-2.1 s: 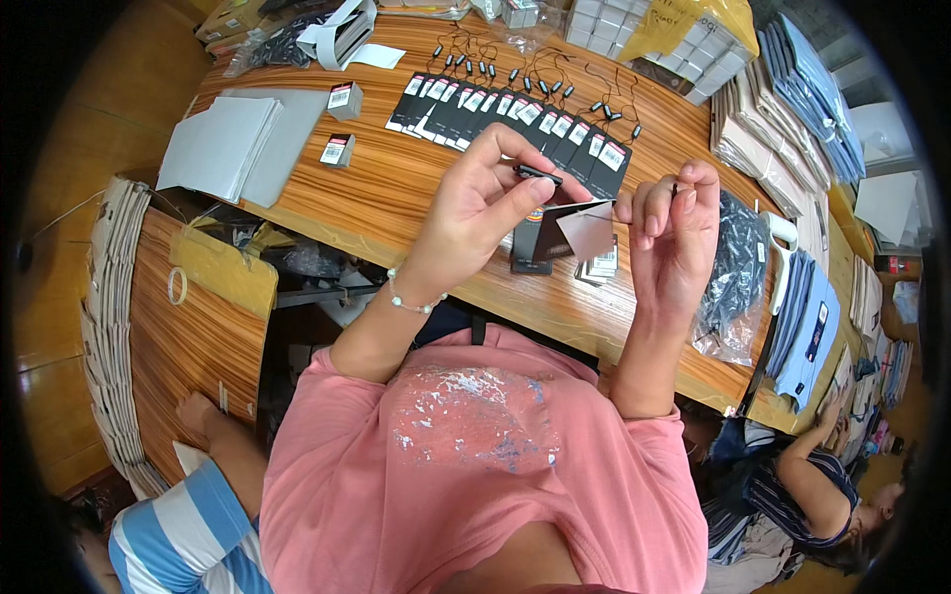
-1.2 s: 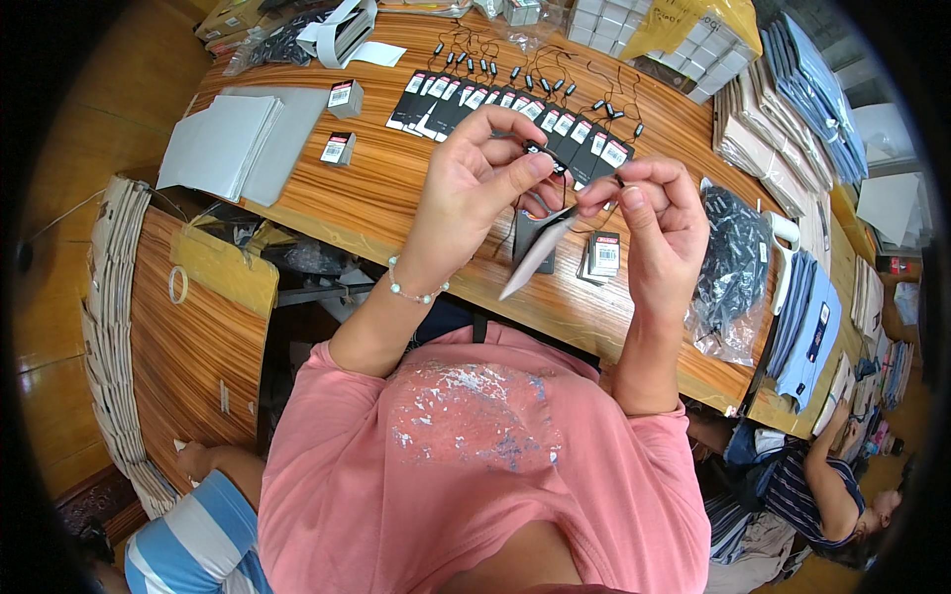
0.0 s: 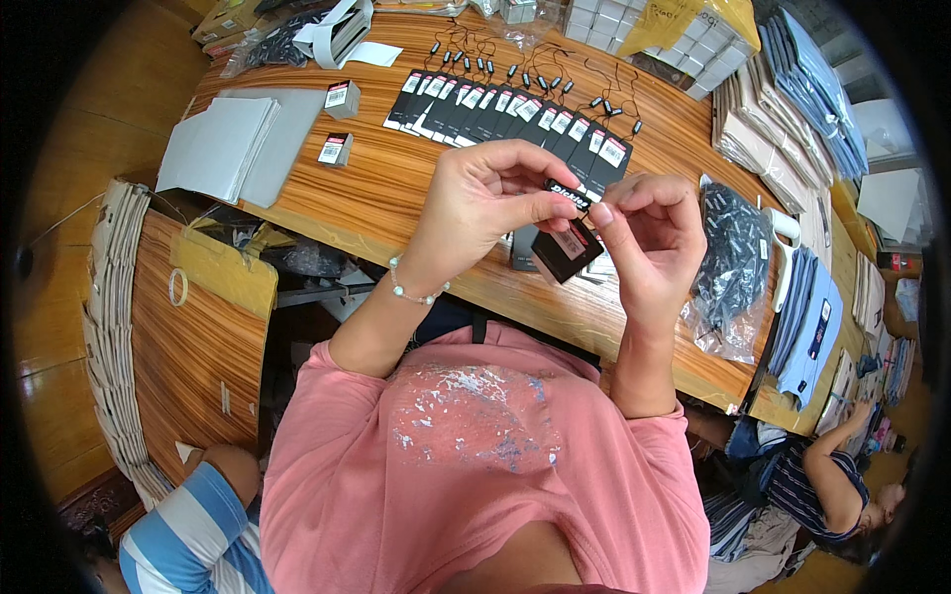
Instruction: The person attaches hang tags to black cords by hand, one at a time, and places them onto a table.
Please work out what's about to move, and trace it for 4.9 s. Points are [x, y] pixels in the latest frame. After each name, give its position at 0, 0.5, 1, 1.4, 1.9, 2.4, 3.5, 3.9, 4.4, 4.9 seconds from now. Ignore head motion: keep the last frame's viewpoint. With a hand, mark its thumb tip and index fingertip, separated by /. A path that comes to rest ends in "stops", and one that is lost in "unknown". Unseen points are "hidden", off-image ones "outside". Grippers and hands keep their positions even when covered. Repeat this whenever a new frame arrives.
black hang tag set with cord: [566, 248] [554, 256] [571, 268] [587, 283] [581, 283] [567, 285] [585, 283] [573, 290] [577, 290] [569, 293]
left hand: [564, 200]/[569, 179] [571, 212]/[573, 193] [583, 222]/[589, 209] [591, 239]/[597, 220] [593, 253]/[595, 230] [579, 253]/[589, 228] [591, 248]/[594, 228] [597, 257]/[598, 237] [602, 255]/[600, 240] [598, 254]/[607, 235]
right hand: [594, 212]/[621, 201] [607, 225]/[617, 203] [610, 238]/[627, 227] [613, 253]/[634, 245] [617, 256]/[631, 238] [600, 268]/[603, 251] [608, 267]/[610, 250] [609, 269]/[613, 256] [609, 268]/[615, 258] [612, 275]/[615, 259]

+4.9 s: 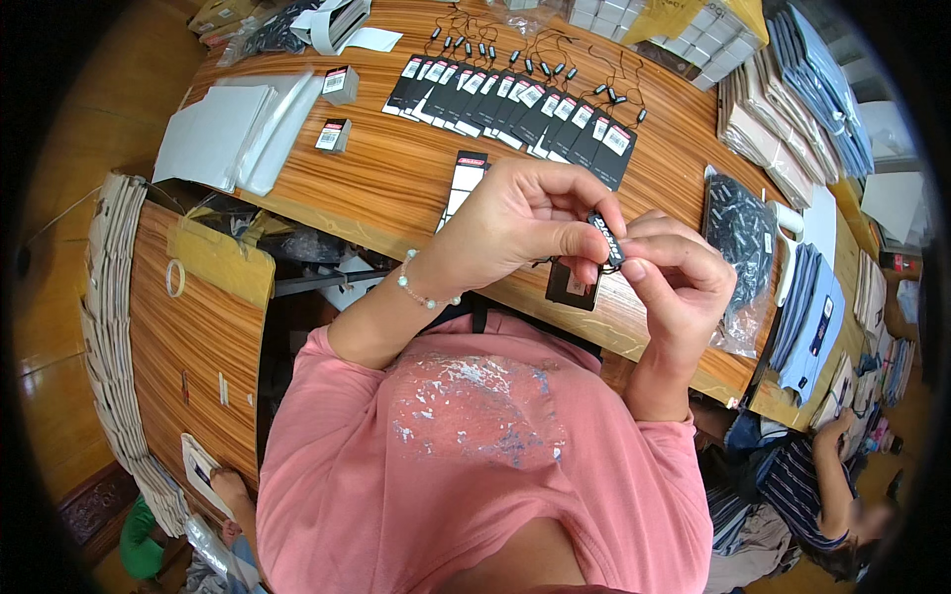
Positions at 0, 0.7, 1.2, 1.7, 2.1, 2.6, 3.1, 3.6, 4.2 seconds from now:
black hang tag set with cord: [574, 284] [572, 283] [581, 284] [583, 266] [606, 232] [659, 180] [630, 161] [626, 167] [619, 161]
left hand: [604, 244]/[615, 224] [612, 246]/[612, 232] [618, 248]/[617, 234] [596, 246]/[619, 217] [635, 158]/[646, 150] [666, 80]/[668, 74] [687, 42]/[684, 38] [671, 73]/[670, 52] [570, 163]/[586, 125]
right hand: [618, 265]/[622, 249] [618, 263]/[624, 252] [621, 262]/[626, 253] [617, 239]/[614, 220] [625, 202]/[622, 187] [676, 131]/[681, 121] [647, 135]/[651, 120] [647, 142]/[651, 127] [624, 176]/[648, 145]

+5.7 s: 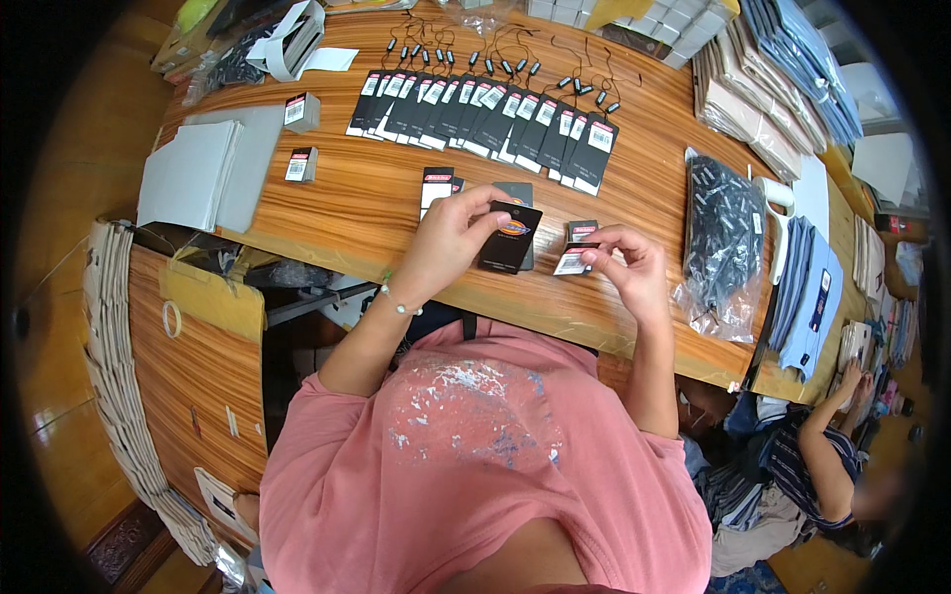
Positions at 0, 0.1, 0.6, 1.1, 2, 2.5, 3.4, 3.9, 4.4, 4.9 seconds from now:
black logo hang tag: [508, 238] [512, 248] [548, 270] [532, 273] [522, 287] [655, 326] [666, 349] [578, 300] [557, 288] [545, 208]
small barcode tag: [575, 260] [559, 263] [544, 259] [527, 260] [517, 276] [657, 321] [664, 350] [578, 298] [560, 286] [547, 203]
black cord with plastic seal: hidden hidden hidden hidden [765, 312] [799, 327] [714, 322] [630, 274] [643, 252] [571, 265]
left hand: [509, 222]/[509, 207] [509, 225]/[511, 213] [531, 250]/[531, 230] [517, 247]/[517, 220] [509, 265]/[513, 246] [664, 319]/[670, 311] [673, 351]/[683, 345] [578, 301]/[589, 293] [554, 274]/[566, 262] [542, 202]/[540, 170]
right hand: [584, 253]/[584, 241] [570, 260]/[571, 246] [615, 275]/[630, 246] [738, 329]/[739, 331] [813, 337]/[807, 343] [859, 348]/[855, 353] [832, 313]/[829, 320] [766, 275]/[768, 273] [776, 248]/[774, 229] [649, 239]/[664, 228]

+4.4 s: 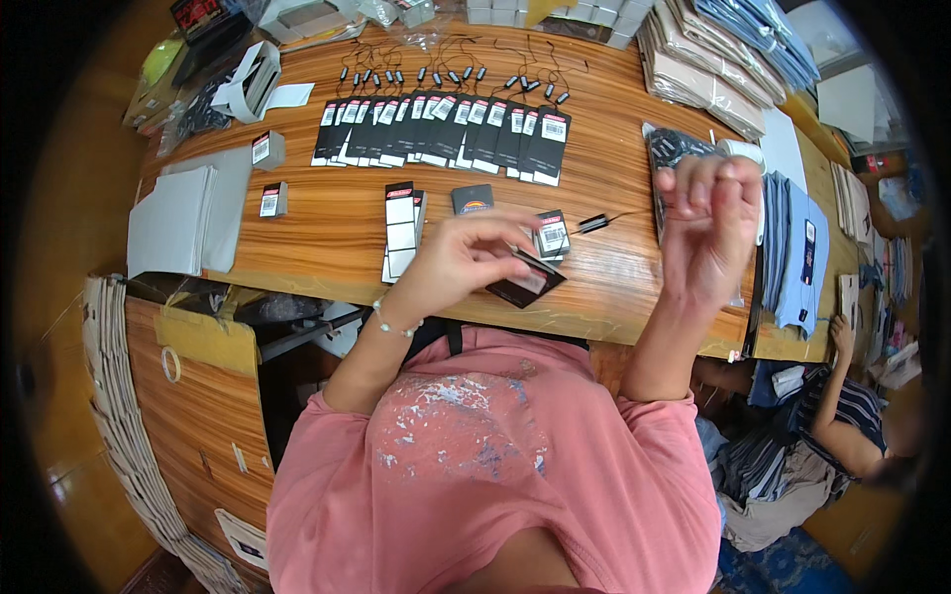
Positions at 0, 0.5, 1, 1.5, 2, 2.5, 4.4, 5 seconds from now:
black logo hang tag: [525, 279] [493, 200] [486, 202] [498, 212] [511, 178] [501, 176] [493, 216] [508, 228]
small barcode tag: [528, 276] [494, 195] [489, 193] [506, 191] hidden hidden hidden hidden
black cord with plastic seal: [593, 223] [522, 248] [511, 227] [509, 231] [506, 234] hidden [539, 223] [520, 211]
left hand: [519, 265]/[528, 251] [490, 194]/[482, 164] [478, 187]/[474, 165] [501, 203]/[495, 180] [510, 198]/[501, 174] [492, 196]/[490, 174] [505, 258]/[520, 244] [403, 212]/[392, 177]
right hand: [731, 190]/[726, 172] [595, 207]/[609, 194] [526, 200]/[524, 189] [531, 202]/[533, 198] [527, 188]/[541, 184] [516, 185]/[533, 178] [553, 181]/[546, 189] [573, 177]/[573, 162]

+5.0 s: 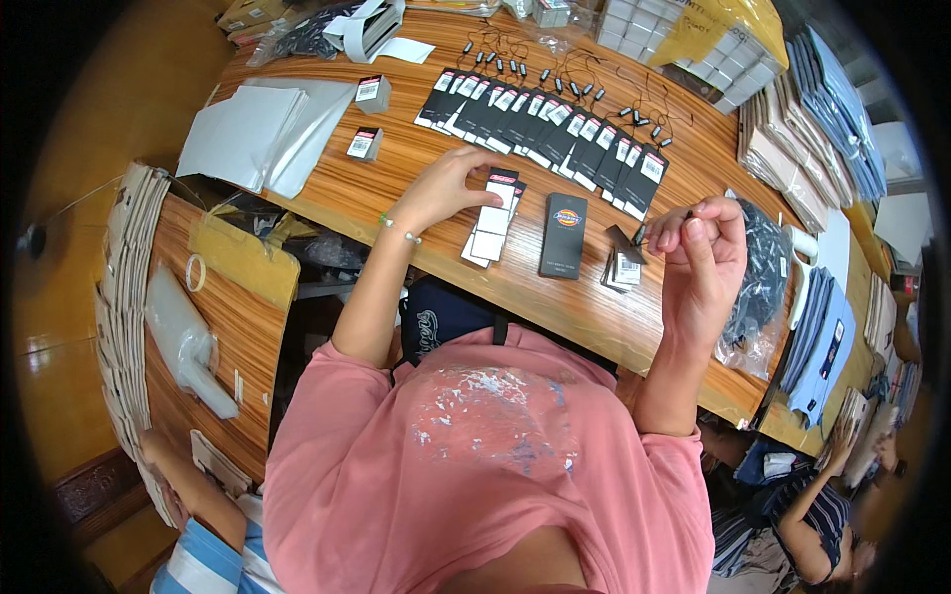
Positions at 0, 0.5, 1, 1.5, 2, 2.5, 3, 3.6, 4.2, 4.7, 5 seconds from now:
black logo hang tag: [624, 247] [581, 260] [608, 257] [597, 254] [587, 252] [598, 251] [609, 228] [609, 271] [606, 187] [614, 241] [605, 228]
black cord with plastic seal: [639, 235] hidden hidden hidden hidden hidden [619, 233] [625, 224] [598, 175] [581, 165] [591, 184]
long black and white tag: [495, 214] [541, 219] [608, 213] [624, 206] [552, 143] [564, 145] [625, 195] [654, 210] [623, 180] [598, 239] [623, 228]
left hand: [497, 198]/[495, 162] [545, 204]/[542, 178] [597, 224]/[596, 201] [595, 225]/[599, 206] [590, 214]/[610, 199] [608, 220]/[629, 212] [601, 197]/[615, 167] [619, 235]/[618, 217] [603, 182]/[589, 173] [597, 178]/[574, 176] [599, 189]/[574, 176]
right hand: [692, 222]/[694, 209] [597, 221]/[604, 208] [620, 221]/[638, 208] [629, 215]/[646, 194] [635, 202]/[623, 189] [684, 183]/[672, 180] [738, 162]/[729, 150] [751, 186]/[749, 166] [725, 195]/[728, 175] [721, 199]/[721, 183] [683, 206]/[692, 198]

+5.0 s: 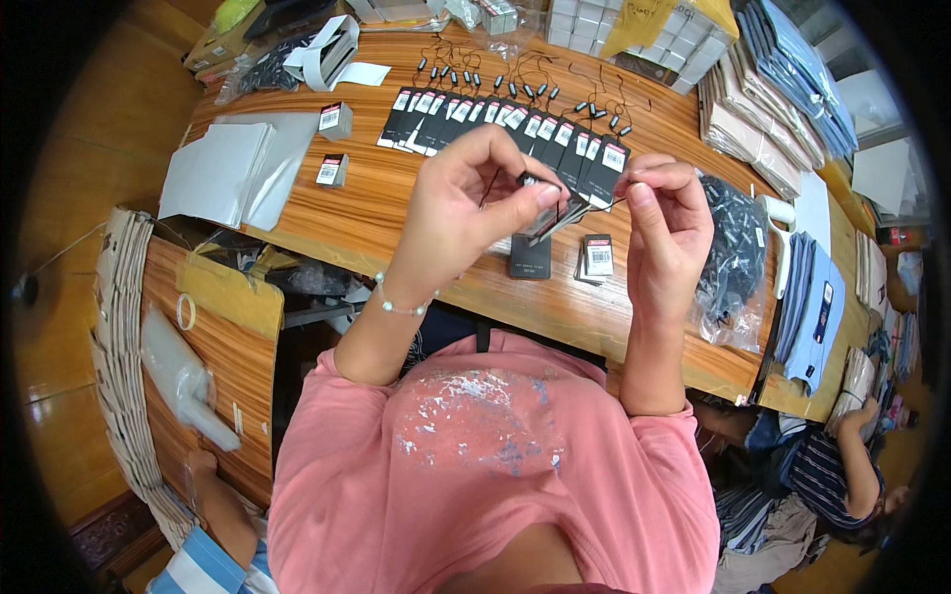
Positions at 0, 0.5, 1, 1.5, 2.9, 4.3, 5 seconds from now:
black logo hang tag: [556, 223] [540, 224] [549, 219] [556, 248] [574, 253] [573, 264] [569, 262]
small barcode tag: hidden [542, 222] [549, 233] [556, 244] [573, 251] [572, 260] [567, 259]
black cord with plastic seal: [536, 183] [547, 175] [559, 179] [565, 184] [577, 208] [589, 213] [592, 207]
left hand: [545, 186]/[518, 177] [545, 179]/[530, 145] [559, 188]/[534, 161] [565, 195]/[544, 169] [578, 215]/[557, 187] [590, 210]/[568, 187] [599, 218]/[573, 192]
right hand: [633, 190]/[641, 180] [597, 206]/[612, 185] [585, 210]/[603, 193] [588, 213]/[606, 197] [591, 224]/[598, 204] [611, 234]/[611, 218] [621, 231]/[622, 220]

